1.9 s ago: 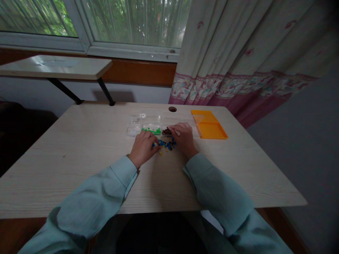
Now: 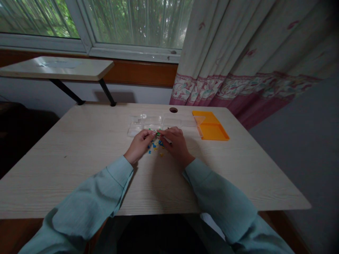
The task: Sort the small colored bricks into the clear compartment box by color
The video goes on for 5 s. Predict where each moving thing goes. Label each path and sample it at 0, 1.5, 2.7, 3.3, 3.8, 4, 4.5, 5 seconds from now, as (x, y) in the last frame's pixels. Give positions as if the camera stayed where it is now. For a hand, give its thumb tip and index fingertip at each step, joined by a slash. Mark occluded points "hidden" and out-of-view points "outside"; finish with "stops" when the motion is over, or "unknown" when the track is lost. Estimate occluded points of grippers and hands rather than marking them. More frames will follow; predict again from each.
left hand: (156, 133)/(156, 136) (161, 150)/(161, 147) (158, 142)/(161, 141) (161, 144)/(160, 142) (161, 140)/(160, 139) (158, 134)/(157, 135) stops
right hand: (160, 138)/(156, 132) (172, 129)/(172, 130) (171, 128)/(170, 130) (171, 128)/(170, 130) (171, 128)/(170, 130) (168, 131)/(165, 130) (163, 136)/(160, 135) (174, 127)/(173, 127)

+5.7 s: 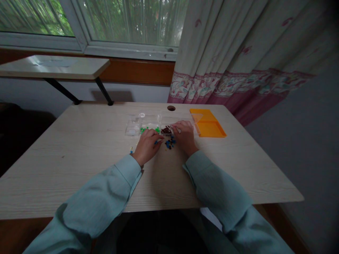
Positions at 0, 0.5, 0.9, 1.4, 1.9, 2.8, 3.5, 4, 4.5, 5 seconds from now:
left hand: (162, 141)/(164, 139) (168, 148)/(167, 143) (171, 149)/(168, 145) (163, 135)/(162, 137) (156, 129)/(155, 132) (157, 131)/(157, 135) (157, 131)/(158, 133) (159, 135)/(160, 134) (165, 144)/(164, 141) (165, 143)/(164, 142)
right hand: (172, 126)/(171, 127) (172, 125)/(171, 126) (171, 125)/(171, 126) (171, 125)/(170, 126) (160, 134)/(158, 134) (160, 132)/(159, 133) (171, 126)/(171, 128) stops

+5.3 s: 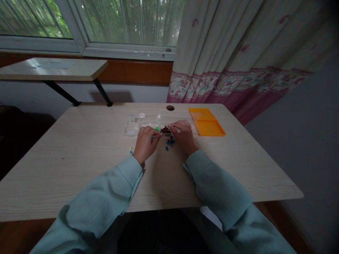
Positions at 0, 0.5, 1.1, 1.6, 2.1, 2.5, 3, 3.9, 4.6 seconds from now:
left hand: (161, 135)/(159, 137) (155, 129)/(156, 133) (157, 129)/(157, 136) (155, 130)/(159, 133) (157, 131)/(160, 135) (163, 136)/(163, 136) (167, 140)/(168, 139) (165, 142)/(165, 140) (166, 140)/(164, 140)
right hand: (169, 126)/(169, 128) (159, 134)/(157, 131) (159, 134)/(158, 134) (173, 124)/(173, 126) (170, 127)/(169, 127) stops

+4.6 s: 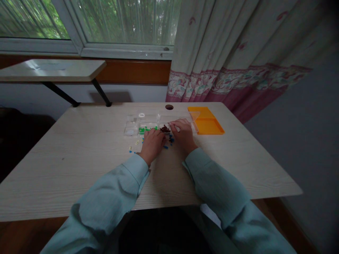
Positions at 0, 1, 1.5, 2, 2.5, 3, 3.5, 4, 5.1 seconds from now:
left hand: (166, 139)/(164, 139) (158, 127)/(161, 132) (158, 129)/(161, 132) (162, 132)/(162, 134) (167, 141)/(169, 139) (168, 143)/(170, 140) (167, 140)/(166, 140) (162, 141)/(162, 140) (157, 130)/(157, 134)
right hand: (170, 124)/(169, 125) (161, 131)/(160, 130) (173, 122)/(172, 122) (173, 122)/(172, 124) (172, 122)/(171, 124) (172, 122)/(171, 123) (172, 122)/(171, 124) (172, 123)/(171, 125) (162, 132)/(160, 130)

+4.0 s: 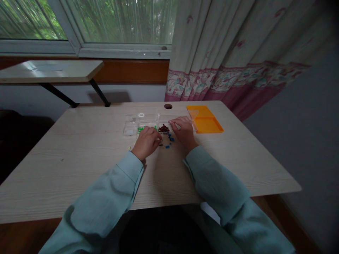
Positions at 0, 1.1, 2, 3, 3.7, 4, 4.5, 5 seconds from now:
small brown brick: hidden (158, 128) (164, 125) hidden hidden hidden hidden hidden
left hand: (161, 141)/(161, 139) (156, 129)/(156, 134) (153, 127)/(155, 131) (163, 137)/(165, 135) (168, 141)/(167, 139) (166, 141)/(164, 140) (158, 127)/(159, 132) (157, 126)/(157, 132)
right hand: (170, 122)/(169, 124) (161, 131)/(158, 129) (166, 125)/(165, 126) (172, 122)/(171, 123) (172, 122)/(170, 123) (171, 122)/(170, 124) (163, 127)/(160, 128) (160, 130)/(158, 129)

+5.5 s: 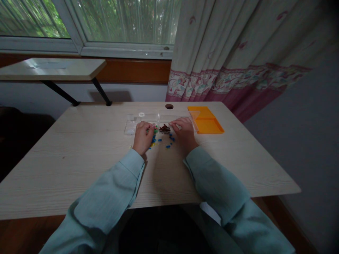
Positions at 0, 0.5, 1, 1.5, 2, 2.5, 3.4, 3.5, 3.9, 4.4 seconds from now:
left hand: (154, 125)/(156, 129) (160, 131)/(160, 134) (167, 138)/(170, 135) (167, 138)/(167, 138) (157, 125)/(157, 127) (157, 125)/(159, 129) (158, 127)/(159, 130) (158, 127)/(159, 131) (155, 125)/(160, 126) (147, 124)/(151, 126)
right hand: (170, 123)/(170, 125) (171, 124)/(170, 126) (171, 123)/(170, 125) (171, 122)/(170, 125) (168, 124)/(167, 126) (161, 129)/(158, 125) (161, 129)/(158, 128) (161, 129)/(158, 128) (169, 123)/(168, 123) (170, 124)/(168, 125)

